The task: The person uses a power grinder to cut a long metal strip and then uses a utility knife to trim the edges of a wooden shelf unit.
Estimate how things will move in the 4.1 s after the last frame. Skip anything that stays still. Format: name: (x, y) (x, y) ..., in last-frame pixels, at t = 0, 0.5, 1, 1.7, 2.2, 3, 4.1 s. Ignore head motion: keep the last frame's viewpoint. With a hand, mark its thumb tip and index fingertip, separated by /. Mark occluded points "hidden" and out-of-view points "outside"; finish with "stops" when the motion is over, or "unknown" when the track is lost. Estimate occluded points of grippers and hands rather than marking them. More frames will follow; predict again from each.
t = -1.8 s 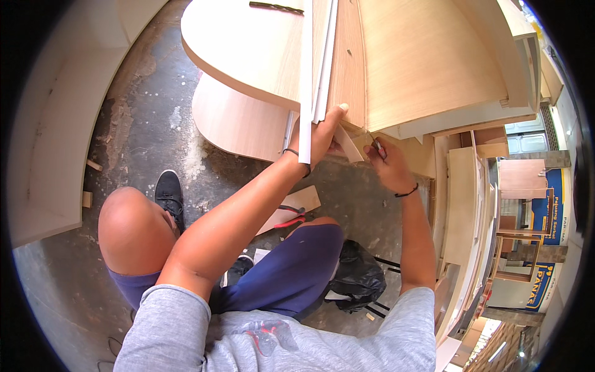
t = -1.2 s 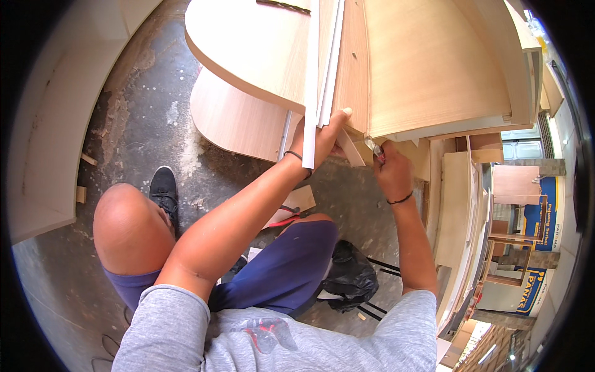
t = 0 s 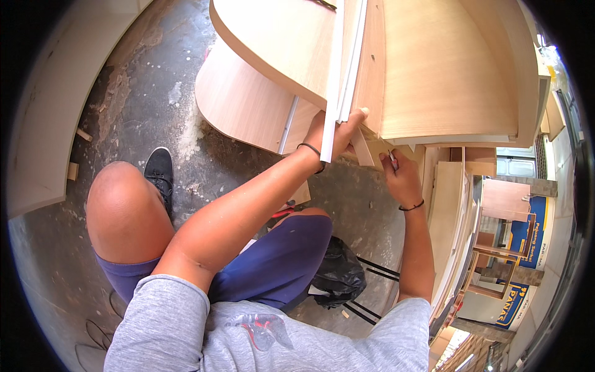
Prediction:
right hand: (381, 155)/(391, 165) (374, 161)/(379, 171) (384, 158)/(391, 167) (371, 159)/(375, 162) (383, 158)/(391, 164) (376, 159)/(378, 160) (386, 149)/(389, 146)

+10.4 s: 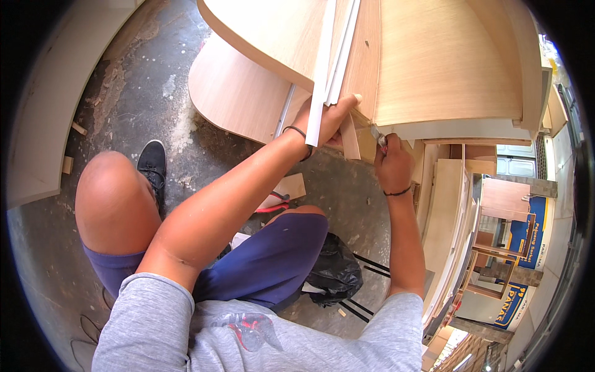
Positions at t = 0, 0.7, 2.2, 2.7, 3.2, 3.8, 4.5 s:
right hand: (380, 145)/(385, 142) (367, 147)/(371, 150) (383, 142)/(387, 141) (367, 150)/(369, 159) (380, 145)/(385, 147) (382, 151)/(385, 155) (373, 151)/(373, 160)

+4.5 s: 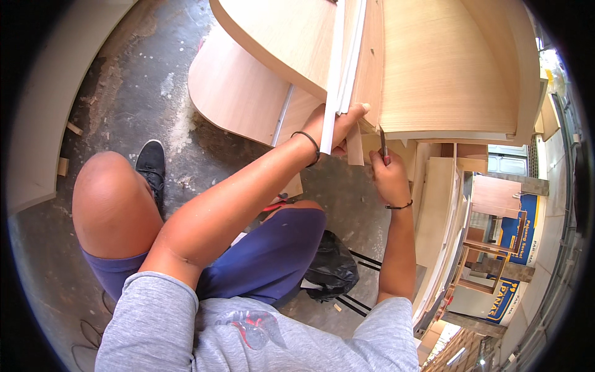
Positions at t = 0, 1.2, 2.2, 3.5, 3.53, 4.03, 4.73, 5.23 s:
utility knife with red handle: (384, 151) (390, 153) (390, 152) (374, 136) (373, 136) (375, 157) (356, 117) (364, 122)
left hand: (365, 107)/(354, 124) (373, 108)/(358, 124) (371, 108)/(355, 127) (358, 106)/(341, 123) (356, 105)/(338, 121) (340, 92)/(329, 112) (332, 84)/(325, 111) (333, 83)/(325, 110)
right hand: (372, 154)/(371, 162) (382, 148)/(386, 159) (384, 149)/(389, 157) (379, 134)/(385, 133) (378, 133)/(384, 133) (368, 157)/(373, 153) (366, 127)/(368, 122) (354, 137)/(356, 131)

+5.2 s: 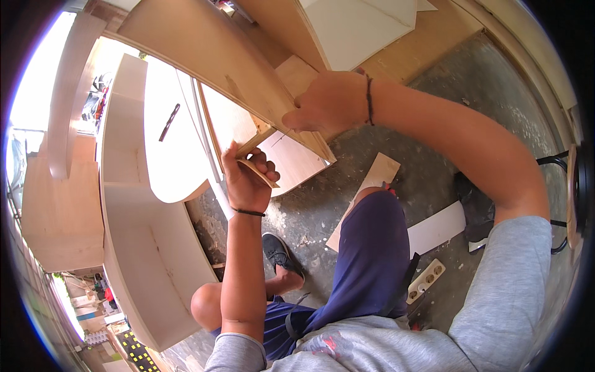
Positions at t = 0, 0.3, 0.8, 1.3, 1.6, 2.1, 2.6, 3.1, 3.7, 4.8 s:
utility knife with red handle: (296, 104) (285, 117) (312, 129) (324, 90) (336, 100) (336, 127) (339, 117) (336, 112) (331, 101) (332, 103)
left hand: (230, 142)/(255, 153) (233, 141)/(258, 143) (238, 140)/(258, 144) (249, 134)/(275, 131) (263, 127)/(294, 122) (272, 127)/(298, 128) (260, 126)/(289, 128) (247, 134)/(276, 129) (247, 134)/(280, 131) (249, 128)/(280, 134)
right hand: (308, 124)/(304, 116) (308, 106)/(300, 102) (319, 128)/(319, 118) (303, 117)/(318, 109) (320, 114)/(326, 101) (332, 132)/(343, 122) (341, 124)/(341, 109) (337, 126)/(342, 113) (338, 104)/(336, 93) (323, 114)/(342, 109)

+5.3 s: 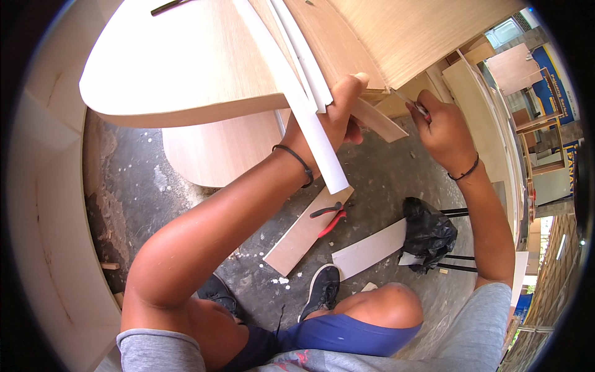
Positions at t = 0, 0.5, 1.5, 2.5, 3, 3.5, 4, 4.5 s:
utility knife with red handle: (418, 109) (404, 105) (397, 105) (401, 98) (412, 110) (414, 108) (406, 94) (413, 101)
left hand: (358, 76)/(358, 114) (353, 73)/(353, 103) (342, 72)/(343, 102) (347, 74)/(344, 100) (362, 75)/(356, 115) (365, 81)/(359, 118) (365, 77)/(362, 116) (364, 77)/(362, 113)
right hand: (412, 108)/(422, 112) (394, 116)/(404, 122) (394, 111)/(399, 113) (400, 102)/(410, 104) (407, 107)/(414, 109) (406, 106)/(413, 111) (392, 96)/(395, 93) (406, 105)/(412, 103)

